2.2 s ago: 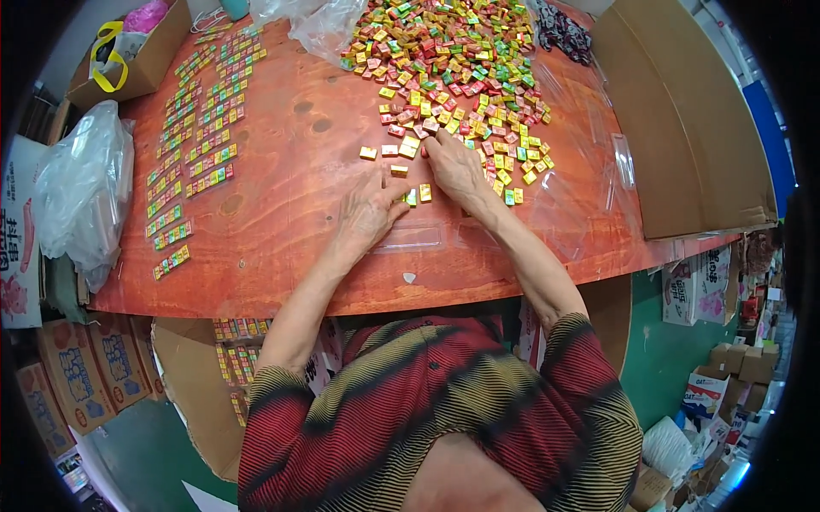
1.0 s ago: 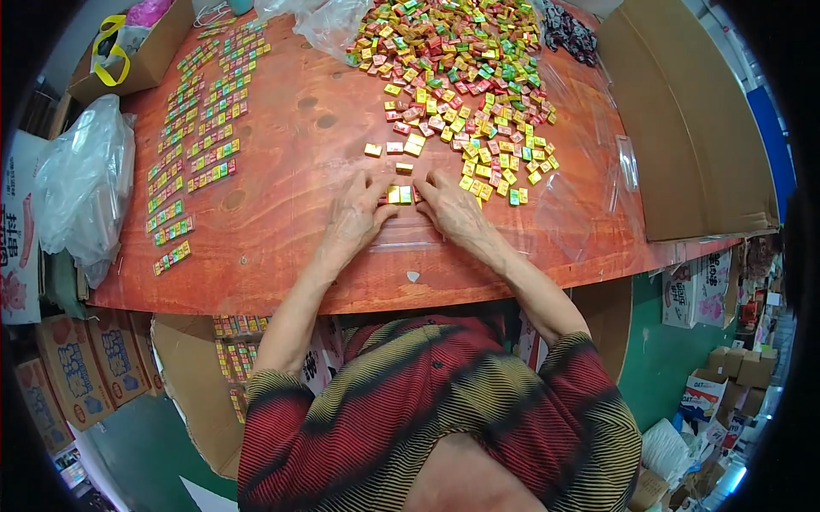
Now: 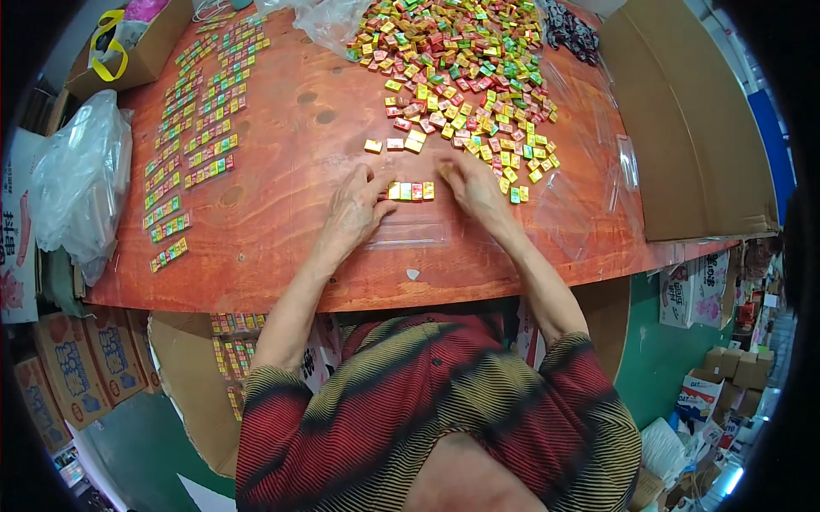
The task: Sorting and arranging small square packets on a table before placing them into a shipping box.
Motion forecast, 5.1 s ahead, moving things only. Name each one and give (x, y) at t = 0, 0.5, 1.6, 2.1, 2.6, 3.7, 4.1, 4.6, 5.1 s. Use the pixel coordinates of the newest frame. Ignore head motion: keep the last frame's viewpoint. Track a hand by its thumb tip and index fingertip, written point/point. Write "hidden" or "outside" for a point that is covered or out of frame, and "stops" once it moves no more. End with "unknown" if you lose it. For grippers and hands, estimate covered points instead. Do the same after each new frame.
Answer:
clear plastic tray: (413, 232) (413, 232) (413, 232) (407, 226) (402, 228) (311, 220) stops
green packet: (406, 191) (410, 190) (405, 230) (413, 225) (407, 227) (339, 222) (310, 221) stops
yellow packet: (395, 191) (399, 190) (394, 232) (401, 224) (396, 226) (326, 224) (300, 224) stops
red packet: (416, 191) (422, 190) (417, 229) (425, 226) (420, 228) (350, 220) (321, 218) stops
yellow packet: (428, 191) (433, 190) (429, 229) (435, 227) (430, 228) hidden hidden (331, 215) (331, 215)
yellow packet: (443, 166) hidden hidden hidden hidden (343, 207) stops
red packet: (383, 193) hidden hidden (389, 223) (384, 225) (316, 226) (290, 227) stops
red packet: (395, 143) (395, 143) (395, 143) (395, 143) (395, 143) (395, 143) (405, 153) (417, 163) (425, 174)
left hand: (394, 208)/(395, 180) (397, 210)/(399, 180) (393, 252)/(387, 224) (389, 244)/(378, 212) (387, 247)/(375, 215) (344, 216)/(334, 182) (388, 158)/(383, 146) (415, 177)/(413, 157) (425, 187)/(425, 164)
right hand: (445, 172)/(447, 164) (450, 200)/(452, 188) (440, 245)/(434, 222) (445, 232)/(447, 225) (444, 234)/(444, 222) (463, 208)/(461, 191) (406, 151)/(406, 140) (441, 166)/(438, 160) (440, 171)/(442, 164)

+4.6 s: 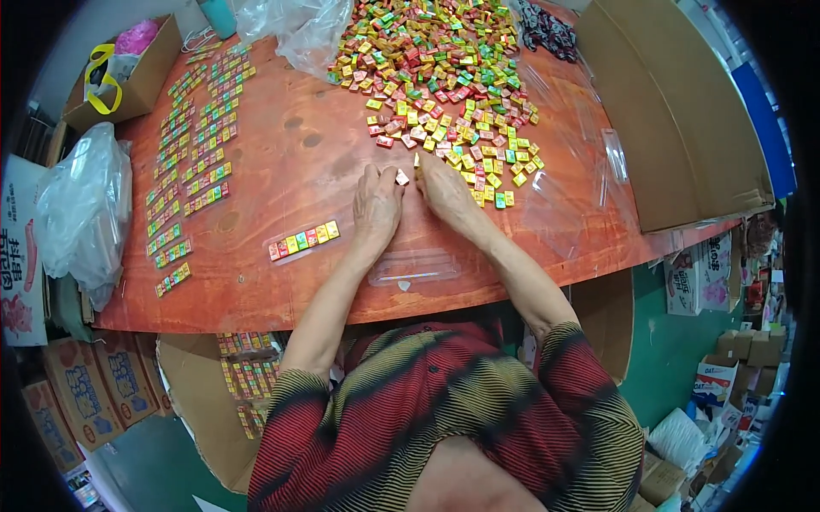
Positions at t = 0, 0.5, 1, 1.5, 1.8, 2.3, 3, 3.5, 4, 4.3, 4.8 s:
yellow packet: hidden hidden (457, 205) (438, 212) (431, 212) stops
left hand: (402, 191)/(398, 172) (412, 201)/(410, 178) (424, 200)/(425, 180) (415, 220)/(419, 200) (416, 223)/(420, 197) (392, 217)/(393, 202) (396, 228)/(391, 201) (395, 230)/(393, 197) (415, 227)/(416, 196) (419, 229)/(419, 201) (420, 224)/(420, 202)
right hand: (426, 178)/(423, 173) (426, 184)/(428, 177) (466, 229)/(470, 217) (436, 224)/(445, 213) (456, 210)/(446, 195) (433, 204)/(434, 194) (431, 222)/(431, 192) (418, 213)/(418, 191) (428, 224)/(423, 208) (476, 188)/(480, 180) (481, 173)/(482, 163)

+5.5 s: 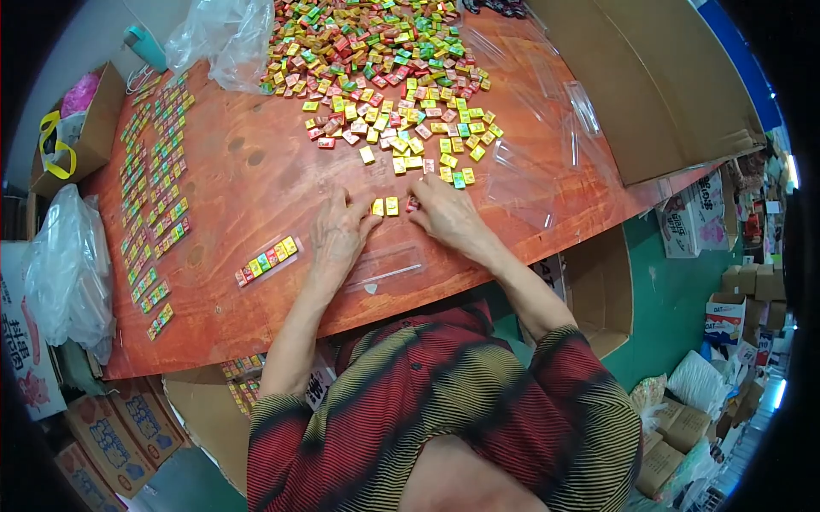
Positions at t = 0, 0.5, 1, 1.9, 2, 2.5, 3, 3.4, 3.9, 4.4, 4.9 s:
clear plastic tray: (383, 268) (383, 268) (383, 268) (383, 268) (383, 268) (383, 268) (383, 268) (383, 268) (389, 267) (379, 261) (290, 286)
yellow packet: (392, 206) (392, 206) (392, 206) (385, 218) (383, 218) (381, 213) (383, 210) (384, 253) (384, 269) (376, 263) hidden
red packet: (413, 204) (410, 201) (410, 201) (405, 213) (406, 211) (404, 207) hidden hidden hidden hidden (308, 275)
left hand: (378, 220)/(374, 197) (381, 222)/(376, 198) (384, 225)/(380, 197) (379, 232)/(373, 204) (382, 233)/(375, 207) (381, 228)/(369, 196) (377, 230)/(369, 198) (384, 268)/(372, 243) (399, 301)/(374, 253) (395, 295)/(369, 248) (325, 283)/(289, 249)
right hand: (417, 211)/(420, 192) (439, 209)/(439, 194) (433, 203)/(430, 189) (415, 223)/(406, 193) (416, 224)/(406, 194) (435, 207)/(415, 179) (404, 224)/(396, 198) (408, 259)/(400, 235) (409, 307)/(407, 251) (398, 306)/(395, 246) (349, 291)/(323, 251)

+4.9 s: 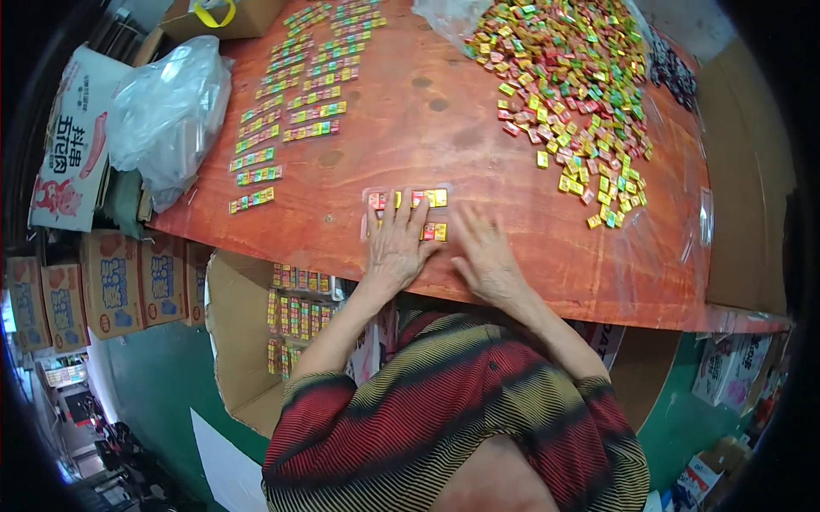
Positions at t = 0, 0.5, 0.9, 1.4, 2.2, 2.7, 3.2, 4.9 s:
clear plastic tray: (407, 200) (313, 146) (320, 145) stops
clear plastic tray: (410, 232) (310, 166) stops
clear plastic tray: hidden hidden (570, 251) hidden hidden (524, 248) (506, 247) hidden
yellow packet: (397, 200) (360, 179) (333, 164) (305, 150) hidden hidden hidden hidden
red packet: (419, 198) (380, 176) (352, 161) (322, 145) hidden hidden hidden hidden
yellow packet: (430, 198) (391, 176) (362, 160) (331, 144) hidden hidden hidden hidden
yellow packet: (441, 197) (338, 145) (339, 143) (339, 143) hidden hidden hidden hidden
red packet: (384, 201) (349, 181) (324, 167) (297, 152) hidden hidden hidden hidden
red packet: (429, 232) (390, 206) (360, 187) (326, 165) hidden hidden hidden hidden
left hand: (438, 247)/(424, 200) (327, 173)/(324, 146) (389, 200)/(383, 170) (553, 282)/(564, 244) (489, 270)/(492, 228) (497, 261)/(503, 245) (482, 260)/(485, 247) (530, 161)/(531, 170)
right hand: (458, 265)/(458, 218) (584, 269)/(596, 240) (570, 273)/(589, 248) (582, 217)/(587, 188) (553, 255)/(550, 233) (578, 230)/(583, 217) (626, 256)/(630, 245) (564, 203)/(560, 182)

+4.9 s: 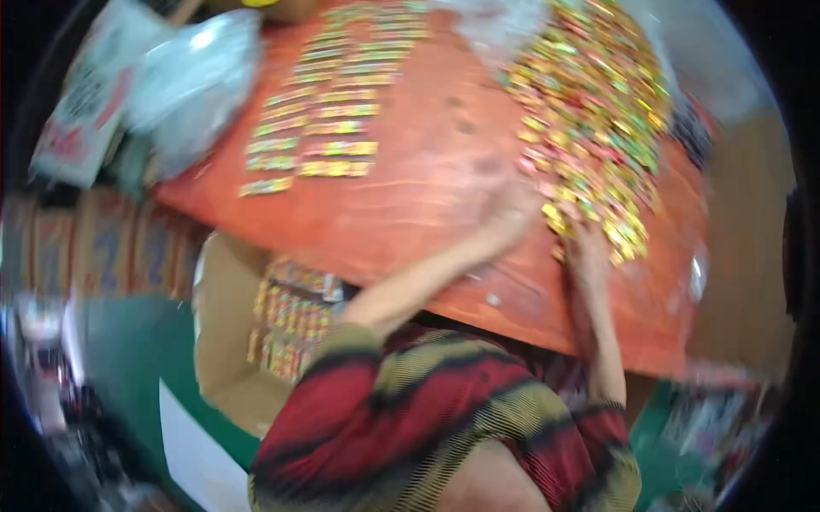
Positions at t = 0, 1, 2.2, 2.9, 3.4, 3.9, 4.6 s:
red packet: hidden (588, 235) (588, 235) (588, 235) (588, 235) (583, 245) (575, 260)
left hand: (542, 195)/(540, 204) (508, 221)/(510, 204) (490, 233)/(502, 207) (528, 248)/(540, 223) (529, 253)/(538, 232) stops
right hand: (568, 241)/(567, 219) (543, 235)/(548, 224) (506, 230)/(516, 219) (540, 253)/(550, 234) (566, 264)/(575, 251) (579, 257)/(588, 249) (571, 272)/(586, 248)

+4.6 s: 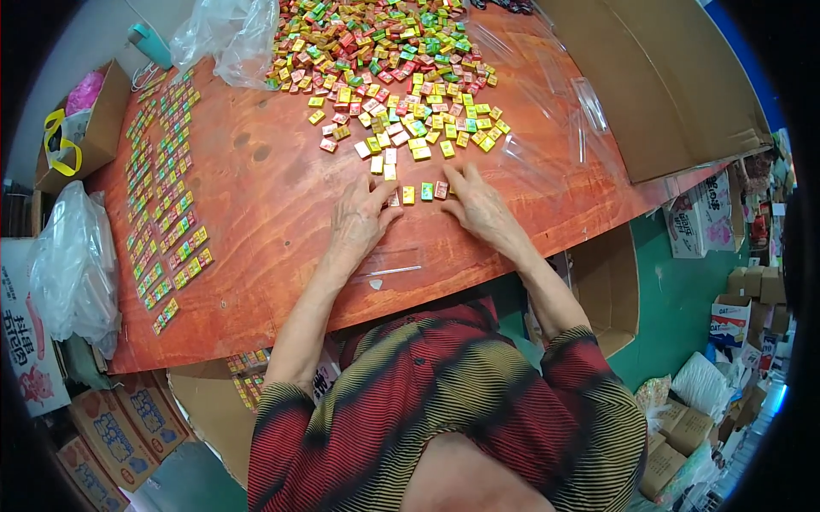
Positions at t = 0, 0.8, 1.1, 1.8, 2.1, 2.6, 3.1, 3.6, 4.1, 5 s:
clear plastic tray: (388, 262) (388, 262) (384, 270) (372, 264) (371, 263) (359, 262) (347, 260) (349, 252) stops
green packet: (427, 192) (401, 242) (405, 257) (393, 257) (393, 257) hidden hidden hidden hidden hidden
yellow packet: (409, 195) (388, 244) (383, 265) (373, 260) (373, 260) hidden hidden hidden hidden hidden
pinkish red packet: (393, 198) (384, 246) (380, 264) (365, 255) (365, 255) hidden hidden hidden hidden hidden
red packet: (441, 189) (422, 237) (414, 257) (410, 262) (404, 261) hidden hidden hidden hidden hidden
yellow packet: hidden hidden hidden hidden (348, 273) (342, 262) (343, 253) (351, 238) (345, 237) (353, 242)
left hand: (400, 212)/(396, 186) (388, 257)/(386, 233) (388, 280)/(376, 252) (364, 261)/(356, 242) (354, 257)/(344, 239) (344, 246)/(337, 227) (327, 243)/(330, 225) (342, 248)/(341, 236) (338, 245)/(340, 228) (341, 250)/(337, 235)
right hand: (448, 202)/(446, 170) (412, 251)/(406, 230) (428, 268)/(420, 245) (427, 269)/(420, 251) (417, 268)/(411, 251) (358, 275)/(346, 251) (355, 254)/(357, 245) (366, 242)/(373, 234) (354, 244)/(356, 236) (365, 223)/(368, 214)

